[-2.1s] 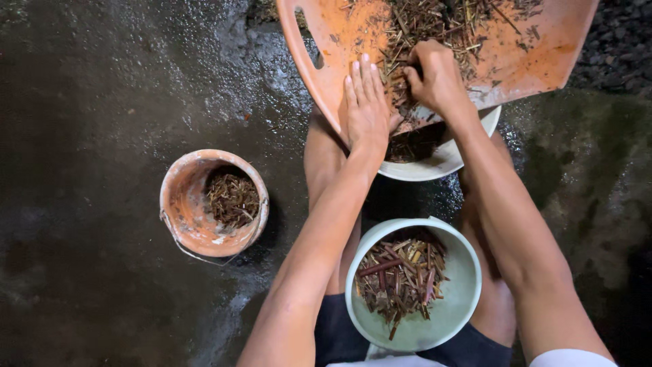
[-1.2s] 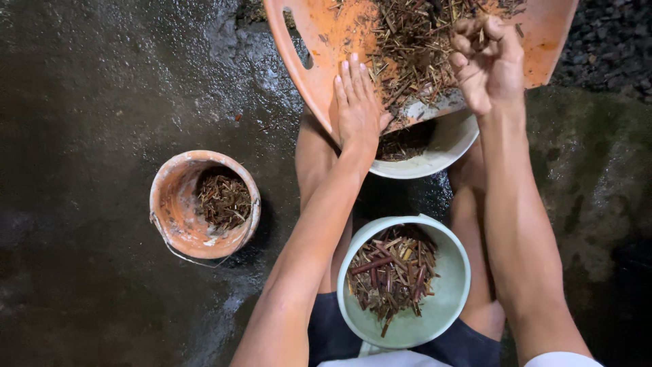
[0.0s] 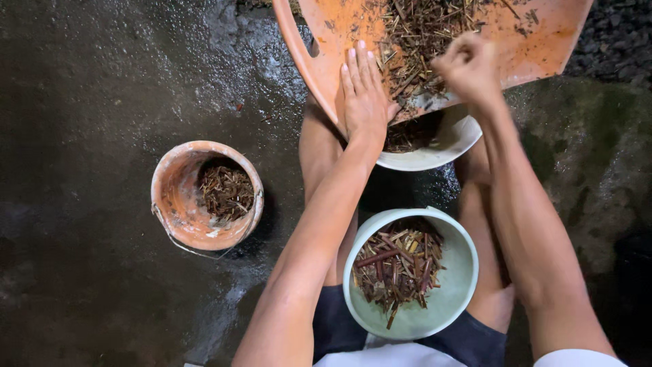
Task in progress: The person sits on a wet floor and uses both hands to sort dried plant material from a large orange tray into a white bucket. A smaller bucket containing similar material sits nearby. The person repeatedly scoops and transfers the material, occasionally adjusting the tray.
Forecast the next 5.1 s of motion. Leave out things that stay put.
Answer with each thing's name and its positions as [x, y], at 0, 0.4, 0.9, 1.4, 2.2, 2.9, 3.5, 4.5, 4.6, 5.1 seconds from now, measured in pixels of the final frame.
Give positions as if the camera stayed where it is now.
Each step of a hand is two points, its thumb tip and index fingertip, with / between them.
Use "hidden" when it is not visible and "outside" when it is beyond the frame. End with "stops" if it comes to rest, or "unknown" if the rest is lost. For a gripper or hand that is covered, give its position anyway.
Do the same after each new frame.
large orange plastic tray: [430, 45] [429, 48] [429, 52] [421, 54] [418, 71] [418, 72] [420, 69] [423, 57] [426, 55] [422, 52]
handful of dried plant stems: hidden hidden [519, 88] [530, 61] hidden hidden hidden hidden hidden hidden
right hand: [445, 60]/[443, 58] [417, 81]/[417, 74] [537, 62]/[529, 81] [511, 48]/[498, 62] [426, 154]/[417, 138] [404, 154]/[403, 150] [447, 123]/[443, 116] unknown

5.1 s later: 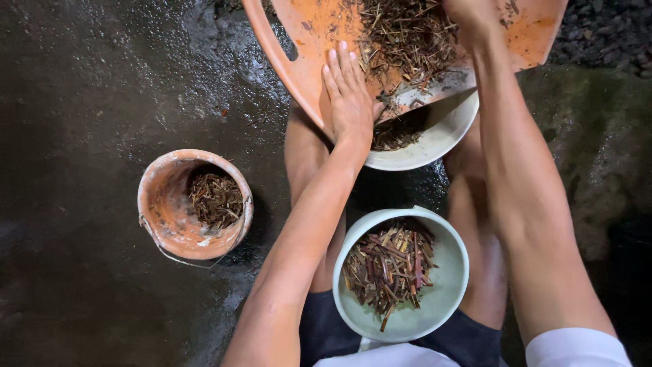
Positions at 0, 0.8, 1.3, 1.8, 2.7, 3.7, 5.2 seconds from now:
handful of dried plant stems: hidden hidden hidden hidden hidden [460, 15] [444, 28]
right hand: outside outside/[424, 7] outside outside outside [435, 21]/[440, 23] [432, 33]/[438, 27]

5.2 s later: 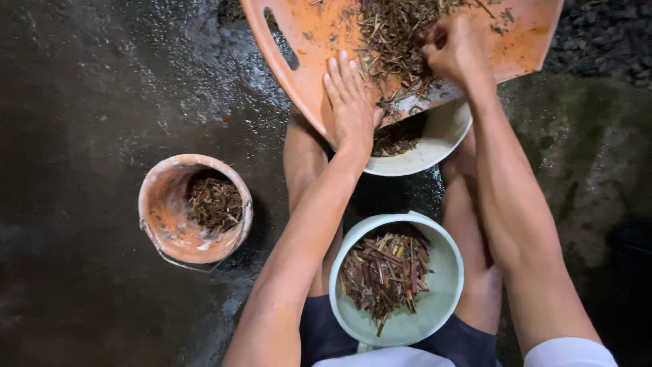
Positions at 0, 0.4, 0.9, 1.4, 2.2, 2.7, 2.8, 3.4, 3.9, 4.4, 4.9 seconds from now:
handful of dried plant stems: [438, 39] [481, 55] [454, 45] [483, 37] hidden hidden hidden hidden hidden hidden hidden
right hand: [427, 44]/[432, 37] [468, 30]/[480, 41] [436, 50]/[448, 45] [489, 12]/[483, 14] [452, 101]/[454, 104] [416, 82]/[421, 80] [409, 24]/[415, 19] outside/[475, 4] [391, 10]/[398, 14] [396, 3]/[402, 13] [405, 15]/[410, 21]

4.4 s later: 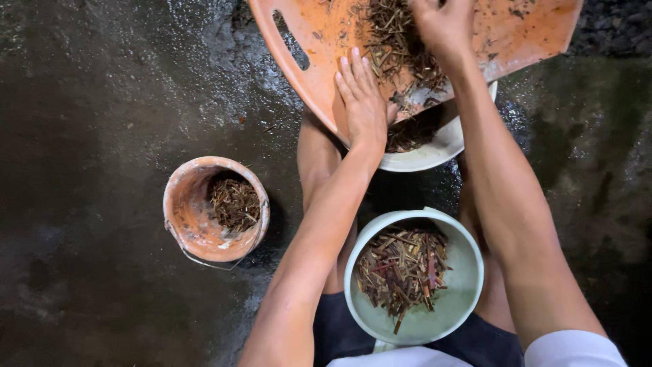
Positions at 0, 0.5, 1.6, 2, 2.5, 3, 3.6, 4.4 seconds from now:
right hand: outside/[420, 0] [423, 3]/[428, 9] [471, 84]/[477, 83] [426, 184]/[421, 182] [403, 72]/[396, 57] [398, 51]/[401, 38] [404, 48]/[403, 41] [423, 66]/[428, 44]

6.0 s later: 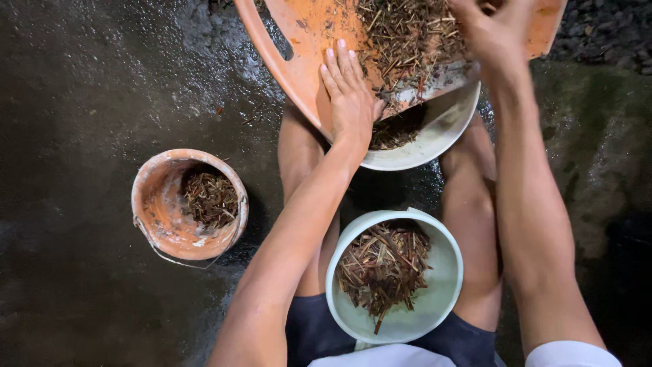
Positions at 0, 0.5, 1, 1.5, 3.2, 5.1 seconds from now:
left hand: [381, 99]/[350, 49] [382, 101]/[348, 50] [354, 103]/[363, 59] [346, 121]/[359, 57] [338, 98]/[363, 59] [358, 133]/[367, 60]
right hand: outside [426, 241]/[443, 231] [421, 83]/[430, 37] [376, 66]/[366, 33] unknown

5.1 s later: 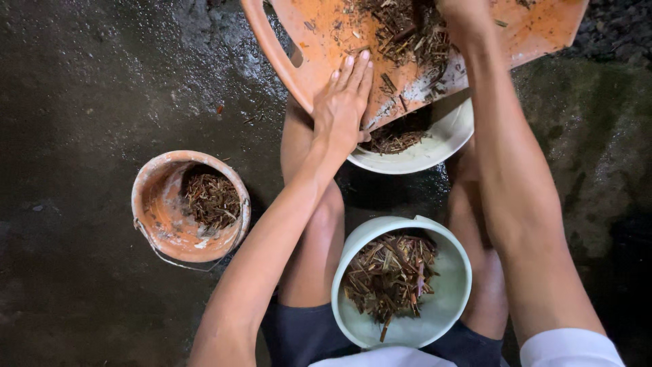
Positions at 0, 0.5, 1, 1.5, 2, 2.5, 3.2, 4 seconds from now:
large orange plastic tray: [412, 44] [409, 32] [416, 40] [418, 46] [417, 46] [417, 53] [427, 39] [427, 33]
left hand: [357, 134]/[367, 60] [348, 103]/[370, 57] [359, 118]/[365, 63] [351, 103]/[370, 62] [349, 112]/[367, 63] [364, 135]/[369, 63] [360, 109]/[368, 77] [362, 107]/[370, 83]

